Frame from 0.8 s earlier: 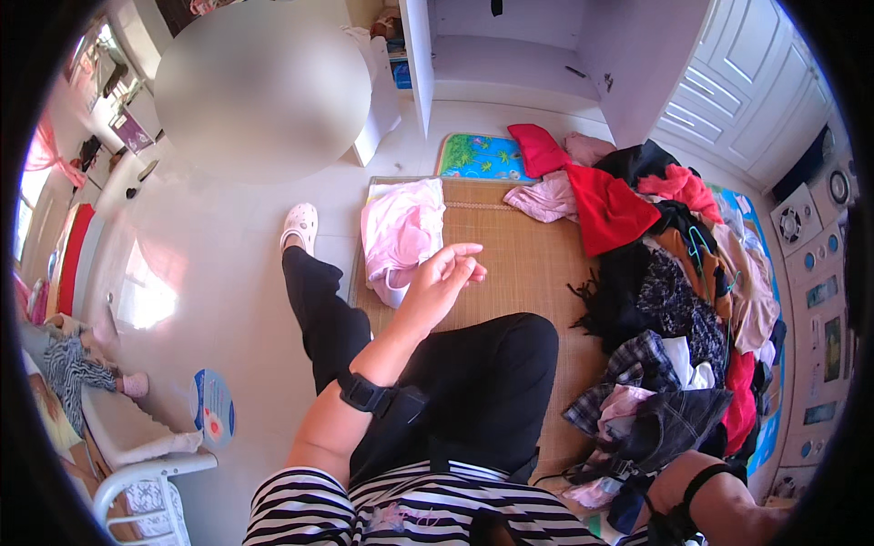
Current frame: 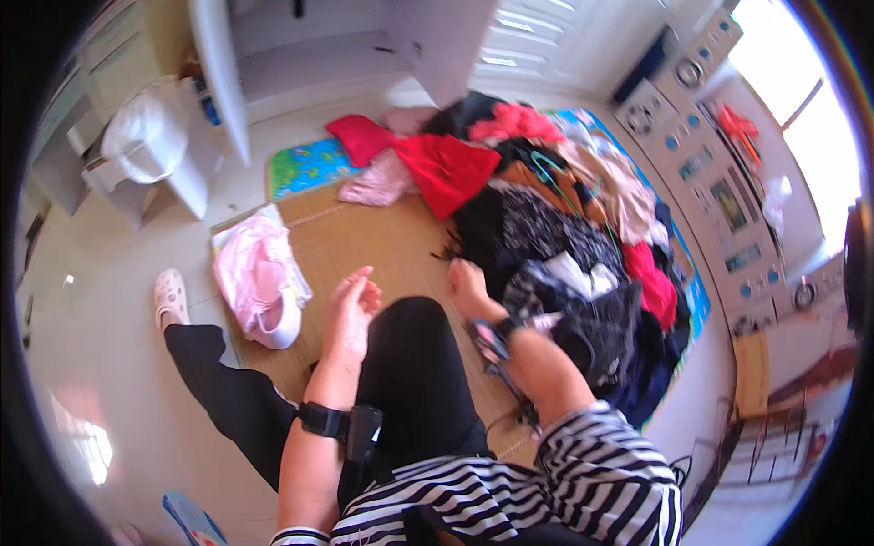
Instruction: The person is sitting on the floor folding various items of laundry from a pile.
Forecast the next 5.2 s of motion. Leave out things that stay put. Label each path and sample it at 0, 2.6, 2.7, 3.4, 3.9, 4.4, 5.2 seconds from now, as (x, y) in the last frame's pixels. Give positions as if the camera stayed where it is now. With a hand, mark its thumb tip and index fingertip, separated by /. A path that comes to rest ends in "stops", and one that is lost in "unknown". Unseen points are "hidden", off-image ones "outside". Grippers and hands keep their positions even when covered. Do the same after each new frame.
blue plaid pants: (535, 291) (168, 309) (129, 302) hidden (207, 55) (301, 35) (347, 110)
left hand: (361, 279)/(369, 271) (214, 287)/(250, 275) (192, 251)/(232, 233) (270, 185)/(250, 154) unknown
right hand: (451, 278)/(449, 272) (286, 272)/(265, 254) (286, 311)/(254, 275) (281, 171)/(285, 125) unknown

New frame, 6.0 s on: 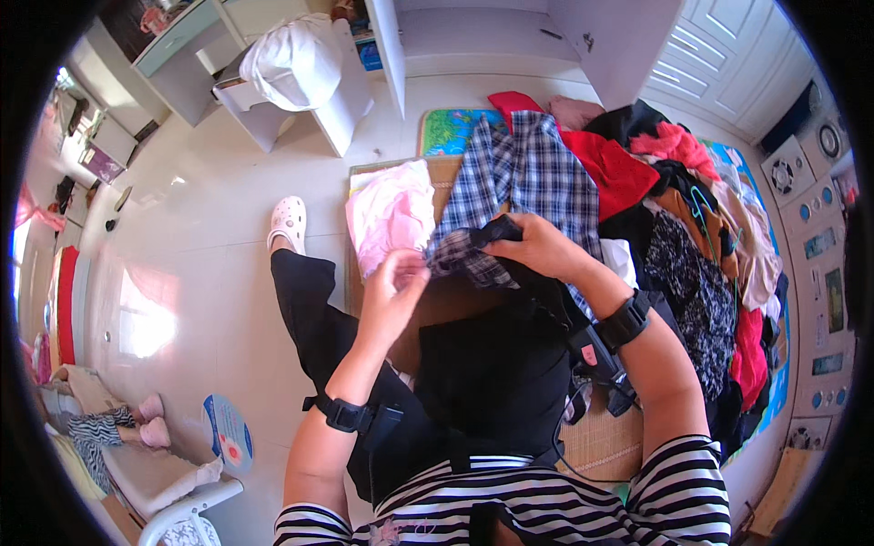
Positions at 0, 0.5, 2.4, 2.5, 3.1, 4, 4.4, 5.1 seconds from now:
blue plaid pants: (512, 212) (518, 185) (514, 241) (514, 239) (510, 227) (496, 232) (519, 233) (546, 215)
left hand: (428, 277)/(418, 254) (472, 258)/(462, 244) (464, 359)/(476, 350) (466, 360)/(478, 352) (460, 326)/(465, 318) (256, 475)/(260, 445) (47, 342)/(96, 259) (515, 201)/(506, 190)
right hand: (491, 250)/(490, 242) (492, 228)/(503, 206) (458, 300)/(451, 284) (459, 300)/(451, 282) (491, 276)/(490, 249) (511, 290)/(510, 262) (584, 289)/(580, 258) (559, 138)/(566, 115)

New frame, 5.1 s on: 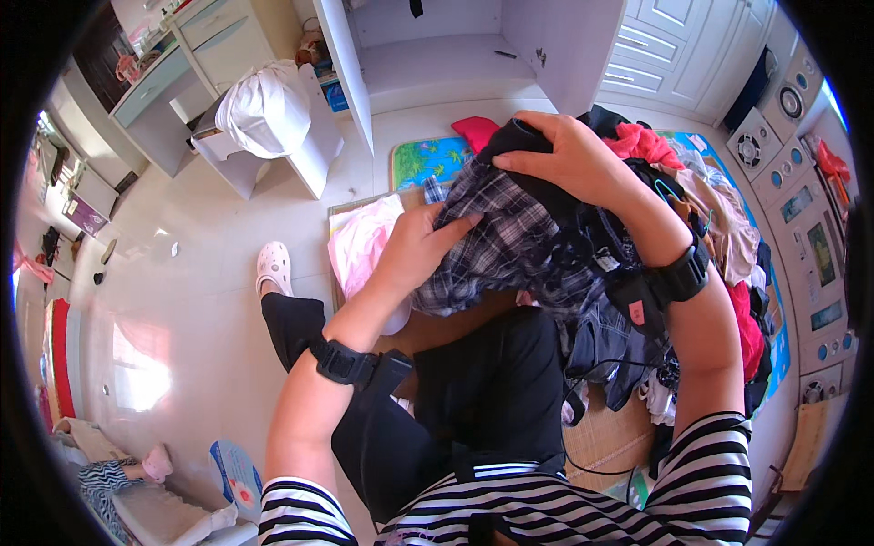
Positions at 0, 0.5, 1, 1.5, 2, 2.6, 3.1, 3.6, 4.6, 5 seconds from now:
blue plaid pants: (508, 232) (459, 214) (442, 50) (498, 146) (414, 106) (379, 124) (404, 151) (349, 175) (416, 320) (413, 307)
left hand: (478, 224)/(471, 215) (451, 138)/(459, 144) unknown
right hand: (508, 161)/(513, 139) (519, 234)/(512, 185) outside (596, 29)/(599, 27) (569, 93)/(534, 102) (604, 12)/(571, 7) (516, 38)/(507, 42) (568, 81)/(560, 70) (476, 243)/(486, 237) (474, 208)/(473, 203)

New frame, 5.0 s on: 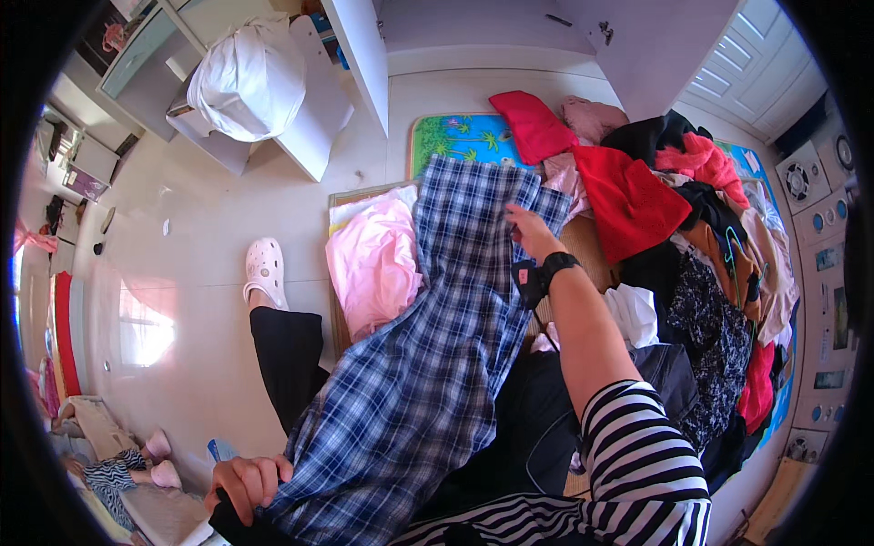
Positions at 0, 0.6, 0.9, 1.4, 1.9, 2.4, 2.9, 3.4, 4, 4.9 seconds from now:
blue plaid pants: (423, 348) (429, 369) (420, 376) (469, 300) (479, 263) (493, 261) (488, 282) (494, 324) (489, 316) (501, 473)
left hand: (222, 513)/(254, 525) (228, 527)/(265, 538) (221, 518)/(252, 534) (419, 323)/(402, 270) (408, 326)/(397, 312) (446, 329)/(433, 320) (399, 318)/(414, 284) (416, 352)/(456, 326) (388, 329)/(405, 292) outside
right hand: (509, 212)/(507, 202) (542, 248)/(547, 239) (454, 386)/(434, 382) (513, 296)/(491, 257) (527, 272)/(541, 277) (498, 327)/(501, 328) (607, 228)/(576, 208) (603, 289)/(570, 262) (587, 277)/(568, 261) (591, 536)/(606, 524)

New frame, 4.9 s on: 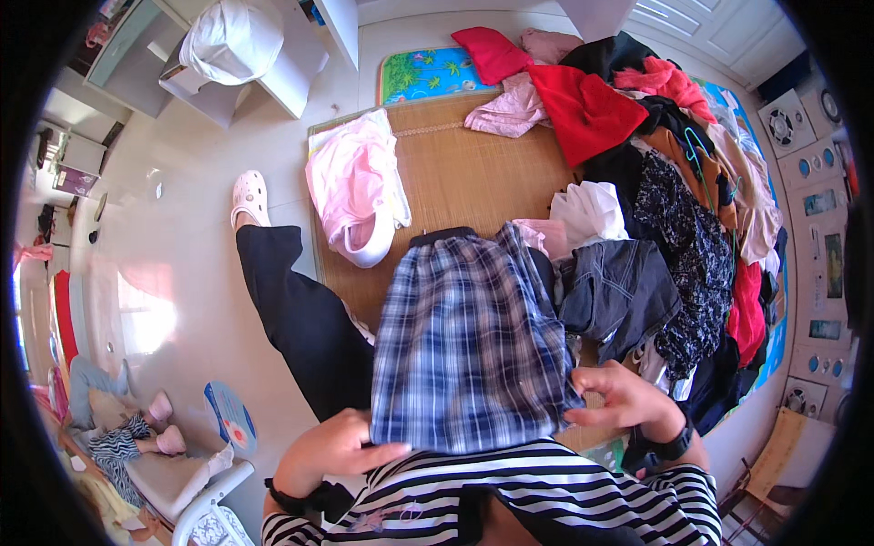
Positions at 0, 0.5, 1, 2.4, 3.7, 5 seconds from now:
blue plaid pants: (467, 348) (392, 349) (367, 463) (515, 277) (394, 166) (441, 145)
left hand: (406, 453)/(409, 444) (306, 414)/(319, 420) (252, 532)/(265, 505) (470, 212)/(460, 206) (338, 166)/(355, 167) (338, 82)/(345, 70)
right hand: (569, 419)/(585, 404) (482, 363)/(453, 350) (489, 467)/(467, 469) (596, 242)/(590, 232) (429, 150)/(424, 147) (332, 514)/(332, 522)

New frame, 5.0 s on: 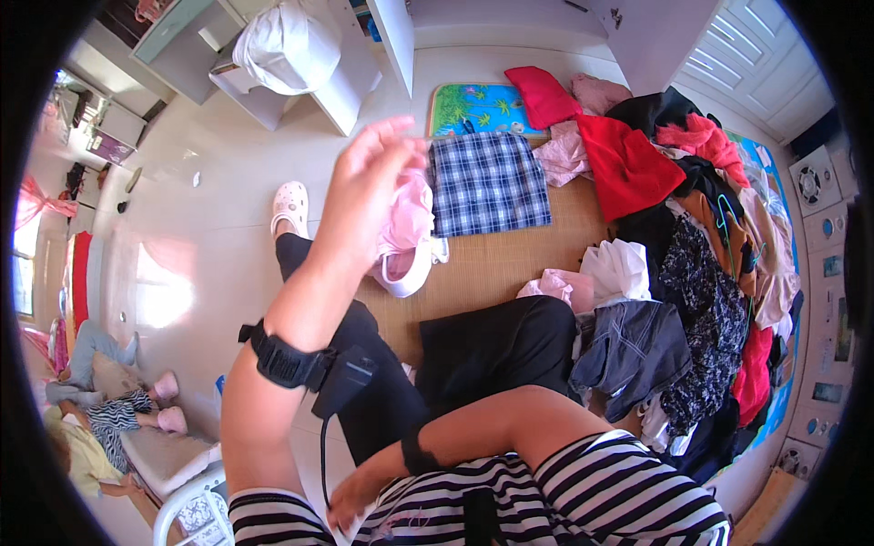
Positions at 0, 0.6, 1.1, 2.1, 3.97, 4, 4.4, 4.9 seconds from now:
dark denim garment with white stitching: (631, 352) (631, 352) (631, 352) (631, 352) (691, 282) (697, 273) (487, 301) (454, 270)
left hand: (408, 136)/(414, 120) (453, 99)/(462, 84) (475, 370)/(483, 356) (572, 218)/(580, 203) (554, 237)/(572, 226) (546, 229)/(565, 216) (490, 241)/(500, 225) (317, 132)/(324, 132)
right hand: (338, 525)/(335, 531) (377, 453)/(380, 474) (528, 446)/(516, 430) (531, 524)/(534, 506) (782, 313)/(773, 273) (799, 325)/(790, 279) (534, 323)/(536, 255) (523, 46)/(520, 28)

